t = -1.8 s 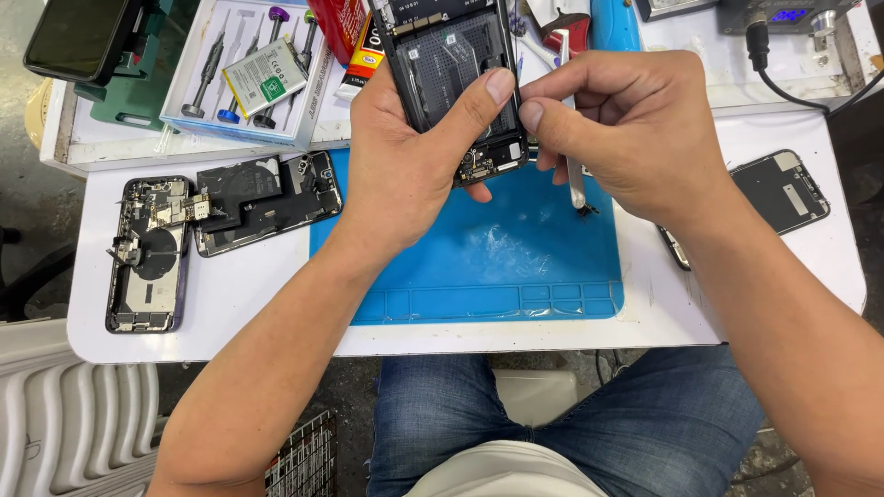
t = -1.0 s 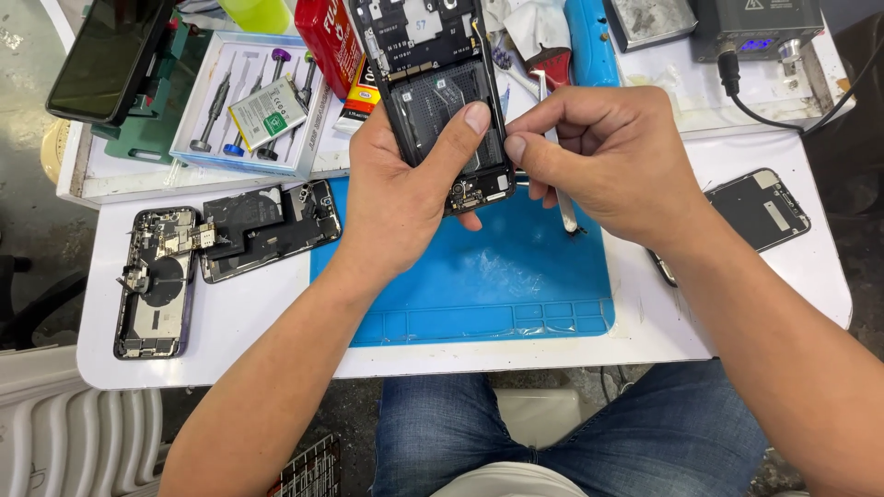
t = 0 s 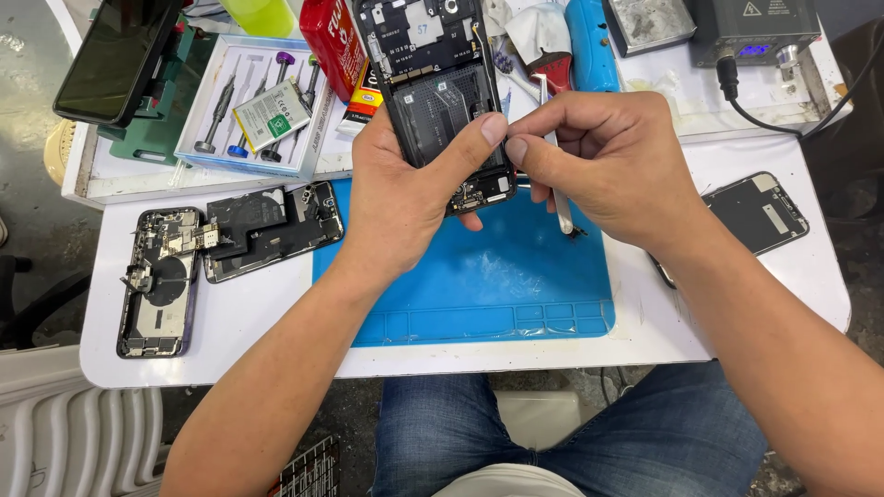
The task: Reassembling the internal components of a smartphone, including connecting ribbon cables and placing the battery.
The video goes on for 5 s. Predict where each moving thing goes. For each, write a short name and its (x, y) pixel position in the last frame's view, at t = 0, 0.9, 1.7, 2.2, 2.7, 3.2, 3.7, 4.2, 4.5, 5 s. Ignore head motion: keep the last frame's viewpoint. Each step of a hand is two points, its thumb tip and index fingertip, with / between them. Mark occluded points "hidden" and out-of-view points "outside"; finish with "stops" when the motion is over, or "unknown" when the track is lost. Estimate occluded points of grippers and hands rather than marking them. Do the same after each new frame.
opened black smartphone chassis: (435, 94) (443, 96) (443, 100) (445, 101) (439, 92) (441, 97) (453, 88) (443, 93) (437, 107) (454, 96)
plain silver tweezers: (554, 157) (561, 155) (556, 155) (558, 155) (551, 160) (556, 157) (554, 167) (552, 176) (551, 181) (571, 131)
left hand: (495, 123)/(479, 119) (497, 126)/(487, 116) (495, 131)/(482, 122) (500, 135)/(486, 126) (490, 123)/(477, 116) (491, 127)/(479, 112) (468, 141)/(481, 95) (456, 129)/(476, 101) (484, 134)/(469, 131) (496, 119)/(489, 126)
right hand: (508, 144)/(506, 145) (510, 148)/(517, 155) (509, 149)/(516, 159) (510, 155)/(521, 163) (510, 150)/(509, 156) (510, 154)/(517, 160) unknown

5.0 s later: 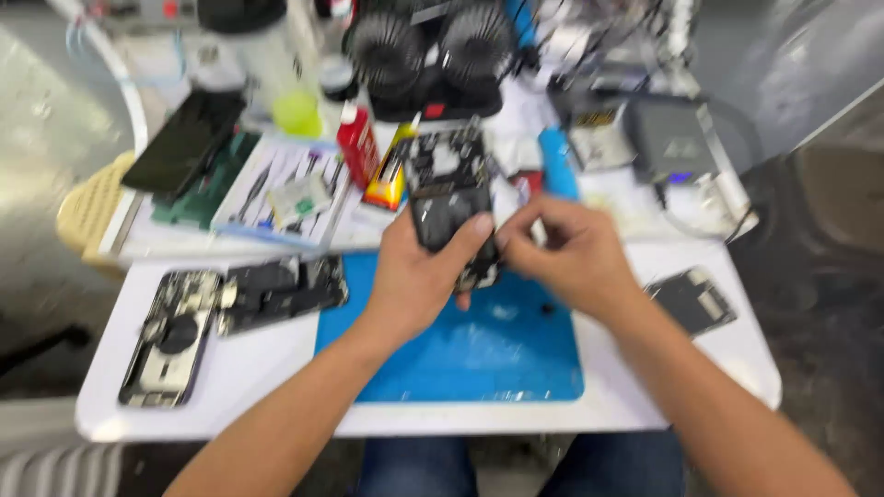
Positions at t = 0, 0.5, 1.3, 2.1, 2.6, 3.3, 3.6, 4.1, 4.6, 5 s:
opened black smartphone chassis: (450, 202) (457, 210) (472, 224) (449, 254) (435, 340) (444, 335) stops
plain silver tweezers: (539, 232) (538, 228) (549, 229) (563, 277) (573, 308) (571, 289) (502, 305) (506, 284) (549, 340) (544, 331)
small black phone component: (546, 309) (546, 309) (546, 309) (546, 309) (546, 309) (538, 316) (502, 343) (494, 346) (502, 348) (510, 341)
left hand: (482, 221)/(476, 225) (495, 245)/(484, 229) (508, 257)/(493, 233) (446, 272)/(435, 241) (442, 385)/(439, 304) (444, 362)/(432, 321) (442, 359)/(427, 323) (450, 373)/(440, 361) (501, 389)/(491, 358) (496, 395)/(489, 360)
right hand: (498, 238)/(499, 234) (505, 234)/(503, 222) (515, 216)/(515, 236) (480, 330)/(484, 249) (526, 313)/(503, 289) (551, 322)/(543, 318) (521, 341)/(510, 342) (512, 343)/(502, 343) (511, 352)/(517, 353) (514, 348)/(519, 351)

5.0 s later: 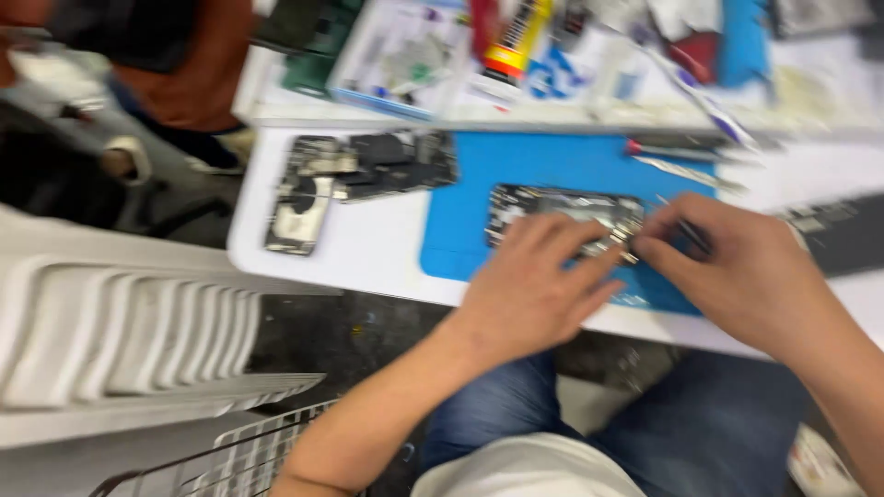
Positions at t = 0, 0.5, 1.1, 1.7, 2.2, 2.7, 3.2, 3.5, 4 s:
plain silver tweezers: (691, 232) (702, 235) (696, 226) (703, 234) (690, 216) (721, 251) (706, 218) (689, 217) (755, 252)
small black phone component: (637, 244) (644, 242) (650, 241) hidden hidden hidden (635, 231) (623, 233) hidden
left hand: (622, 288)/(621, 250) (620, 295)/(618, 254) (619, 295)/(621, 261) (618, 253)/(607, 266) (617, 252)/(626, 252) (619, 265)/(636, 254) (613, 254)/(640, 249) (611, 250)/(636, 246) (622, 270)/(623, 272)
right hand: (647, 247)/(651, 252) (652, 244)/(652, 235) (654, 242)/(655, 232) (657, 242)/(656, 236) (652, 248)/(648, 235) (679, 259)/(664, 237) (659, 226)/(659, 228) (642, 227)/(658, 233) (696, 247)/(690, 255)

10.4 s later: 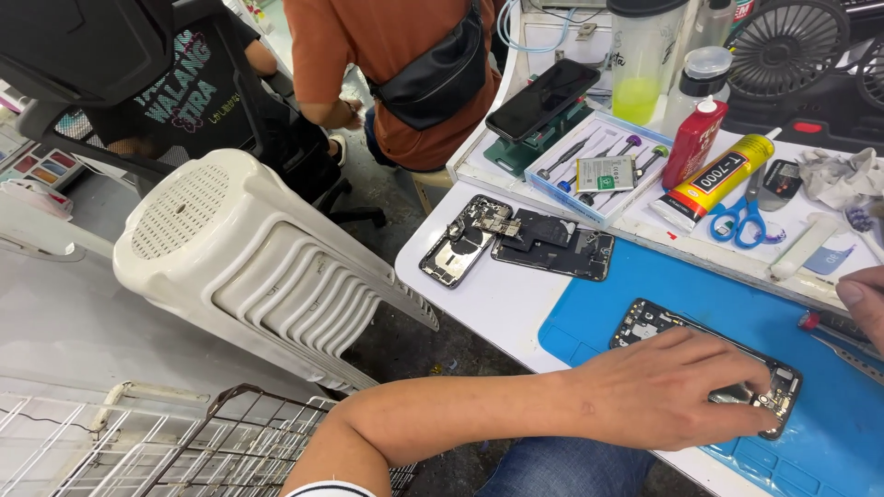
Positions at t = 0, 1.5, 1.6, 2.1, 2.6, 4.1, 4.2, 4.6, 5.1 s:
left hand: (739, 404)/(769, 418) (758, 440)/(775, 424) (757, 439)/(772, 422) (760, 442)/(771, 424) (764, 445)/(774, 427) (750, 443)/(757, 413) (745, 438)/(756, 406) (753, 438)/(769, 401) (756, 436)/(767, 405)

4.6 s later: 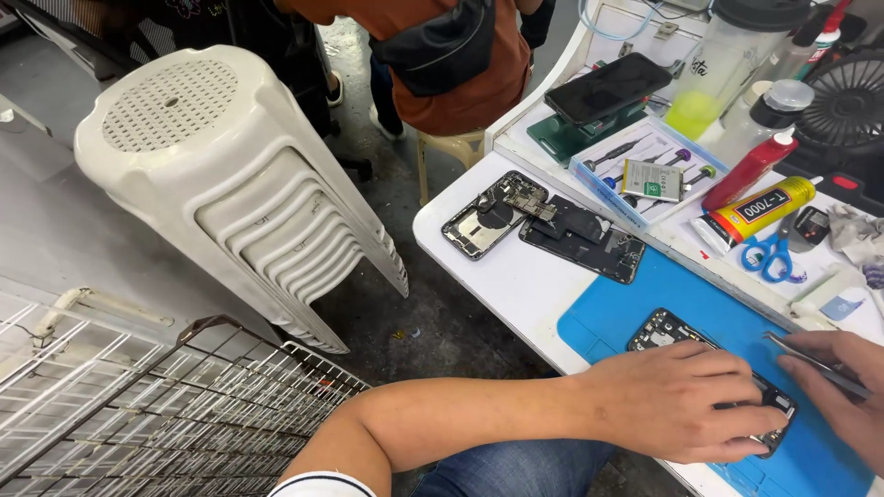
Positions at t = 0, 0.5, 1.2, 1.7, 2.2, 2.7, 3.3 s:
opened black smartphone chassis: (713, 376) (713, 376) (713, 376) (713, 376) (706, 382) (703, 378) (712, 409)
plain silver tweezers: (820, 367) (808, 368) (802, 371) (797, 369) hidden hidden (794, 365)
left hand: (758, 450)/(779, 419) (763, 448)/(779, 423) (760, 444)/(770, 425) (769, 449)/(777, 426) (652, 396)/(696, 319) (659, 399)/(714, 334) (664, 402)/(732, 353)
right hand: (784, 364)/(786, 339) (777, 368)/(785, 352) (774, 372)/(782, 362) (813, 359)/(789, 348) (727, 384)/(738, 358) (689, 428)/(725, 343) (720, 380)/(716, 379)

